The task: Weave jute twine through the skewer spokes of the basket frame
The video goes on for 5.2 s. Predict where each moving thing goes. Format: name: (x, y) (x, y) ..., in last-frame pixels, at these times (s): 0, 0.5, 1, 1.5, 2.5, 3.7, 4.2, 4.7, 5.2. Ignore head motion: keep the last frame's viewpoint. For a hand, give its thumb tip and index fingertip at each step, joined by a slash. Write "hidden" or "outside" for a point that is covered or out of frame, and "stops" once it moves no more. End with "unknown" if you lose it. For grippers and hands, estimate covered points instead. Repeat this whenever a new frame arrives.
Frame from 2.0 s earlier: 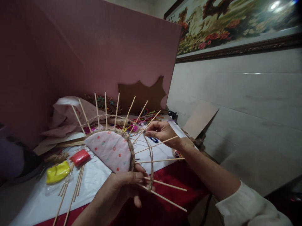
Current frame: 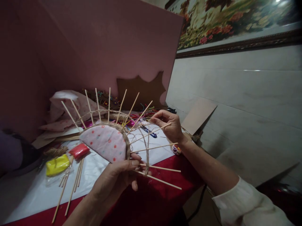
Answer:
semicircular polka-dot basket frame with skewer spokes: (109, 142) (109, 141) (109, 143) (109, 143) (115, 142) (121, 144) (124, 146) (120, 144) (107, 143)
jute twine strand: (149, 129) (146, 129) (146, 127) (149, 125) (156, 119) (161, 117) (146, 122) (143, 128) (141, 137)
left hand: (139, 163)/(141, 159) (140, 165)/(142, 161) (141, 167)/(144, 164) (142, 169)/(145, 167) (141, 173)/(145, 172) (142, 181)/(146, 177) (143, 188)/(149, 184) (144, 182)/(148, 177) (137, 168)/(141, 163)
right hand: (150, 119)/(153, 121) (146, 121)/(149, 122) (146, 121)/(146, 122) (151, 116)/(151, 119) (157, 105)/(161, 106) (160, 103)/(163, 104) (143, 115)/(146, 117) (138, 124)/(143, 127) (143, 141)/(142, 126)

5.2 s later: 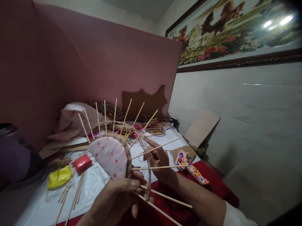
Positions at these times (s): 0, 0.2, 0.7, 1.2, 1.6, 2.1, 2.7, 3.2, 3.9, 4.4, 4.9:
semicircular polka-dot basket frame with skewer spokes: (112, 156) (112, 156) (112, 155) (113, 157) (120, 158) (124, 160) (123, 159) (123, 159) (122, 160) (108, 156) (97, 154)
jute twine strand: (144, 151) (144, 151) (144, 153) (145, 153) (146, 138) (147, 128) (154, 123) (155, 124) (146, 143) (141, 156) (139, 166)
left hand: (140, 184)/(144, 179) (140, 184)/(144, 179) (139, 183)/(143, 177) (142, 186)/(146, 180) (141, 201)/(148, 194) (140, 208)/(150, 202) (142, 210)/(152, 207) (145, 205)/(151, 204) (142, 207)/(152, 205) (141, 175)/(144, 172) (132, 163)/(138, 157)
right hand: (146, 154)/(146, 140) (145, 156)/(141, 144) (146, 156)/(143, 144) (145, 155)/(139, 151) (147, 134)/(144, 133) (144, 119)/(143, 119) (156, 112)/(154, 112) (153, 110)/(151, 111) (140, 136)/(142, 139) (138, 156)/(136, 156) (138, 169)/(138, 172)

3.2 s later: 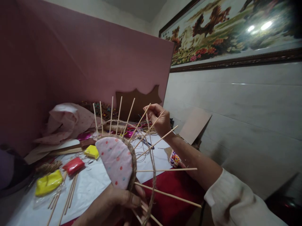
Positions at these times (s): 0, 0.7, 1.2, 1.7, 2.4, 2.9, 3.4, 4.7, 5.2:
semicircular polka-dot basket frame with skewer spokes: (117, 159) (116, 160) (101, 157) (89, 156) (74, 153) (88, 136) (95, 139) (130, 143) (147, 157)
jute twine strand: (148, 123) (140, 142) (136, 156) (133, 166) (142, 161) (145, 159) (148, 166) (148, 166) (137, 159)
left hand: (139, 204)/(145, 202) (137, 206)/(146, 202) (135, 174)/(138, 171) (126, 163)/(132, 156) (117, 157)/(120, 156) (128, 145)/(131, 145) (137, 143)/(138, 144) (145, 155)/(145, 157) (160, 172)/(152, 161)
right hand: (146, 109)/(145, 110) (134, 136)/(136, 138) (133, 155)/(131, 155) (132, 169)/(133, 172) (169, 152)/(174, 133) (200, 156)/(202, 165) (210, 181)/(209, 172) (164, 156)/(161, 156) (167, 141)/(161, 140)

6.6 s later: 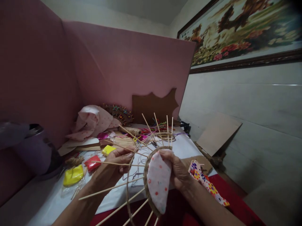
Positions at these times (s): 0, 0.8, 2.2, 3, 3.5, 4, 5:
semicircular polka-dot basket frame with skewer spokes: (157, 178) (158, 182) (162, 175) (162, 172) (163, 169) (162, 166) (166, 164)
jute twine strand: (133, 157) (134, 160) (134, 163) (133, 167) (130, 167) (128, 170) (127, 177)
left hand: (134, 155)/(136, 153) (132, 164)/(138, 153) (135, 158)/(136, 156) (132, 164)/(135, 159) (118, 162)/(127, 164) (120, 169)/(124, 168) (111, 171)/(123, 165)
right hand: (160, 152)/(158, 156) (160, 157)/(157, 161) (165, 150)/(164, 152) (166, 149)/(165, 150) (167, 148)/(167, 149) (169, 146)/(169, 148) (173, 145)/(172, 146)

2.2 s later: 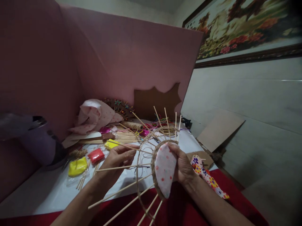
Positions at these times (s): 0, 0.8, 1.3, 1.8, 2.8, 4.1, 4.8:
semicircular polka-dot basket frame with skewer spokes: (163, 168) (164, 165) (164, 163) (164, 159) (168, 157) (168, 155) (166, 155)
jute twine strand: (137, 156) (135, 159) (132, 159) (130, 162) (129, 168) (128, 175) (131, 178)
left hand: (137, 152)/(139, 149) (134, 157)/(138, 153) (120, 155)/(129, 156) (122, 161)/(126, 160) (114, 163)/(126, 158) (111, 182)/(121, 174) (126, 197)/(139, 187)
right hand: (167, 144)/(166, 146) (168, 143)/(168, 145) (170, 142)/(169, 143) (171, 140)/(171, 142) (175, 139)/(175, 141) stops

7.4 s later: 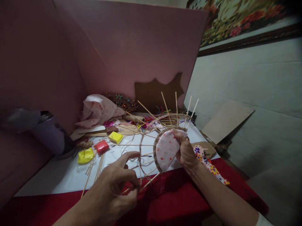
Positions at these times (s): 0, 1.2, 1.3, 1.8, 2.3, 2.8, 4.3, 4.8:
left hand: (133, 187)/(139, 194) (132, 187)/(135, 195) (131, 189)/(135, 197) (131, 187)/(134, 200) (132, 185)/(133, 198) (127, 187)/(133, 186) (117, 183)/(139, 173) (124, 182)/(147, 176)

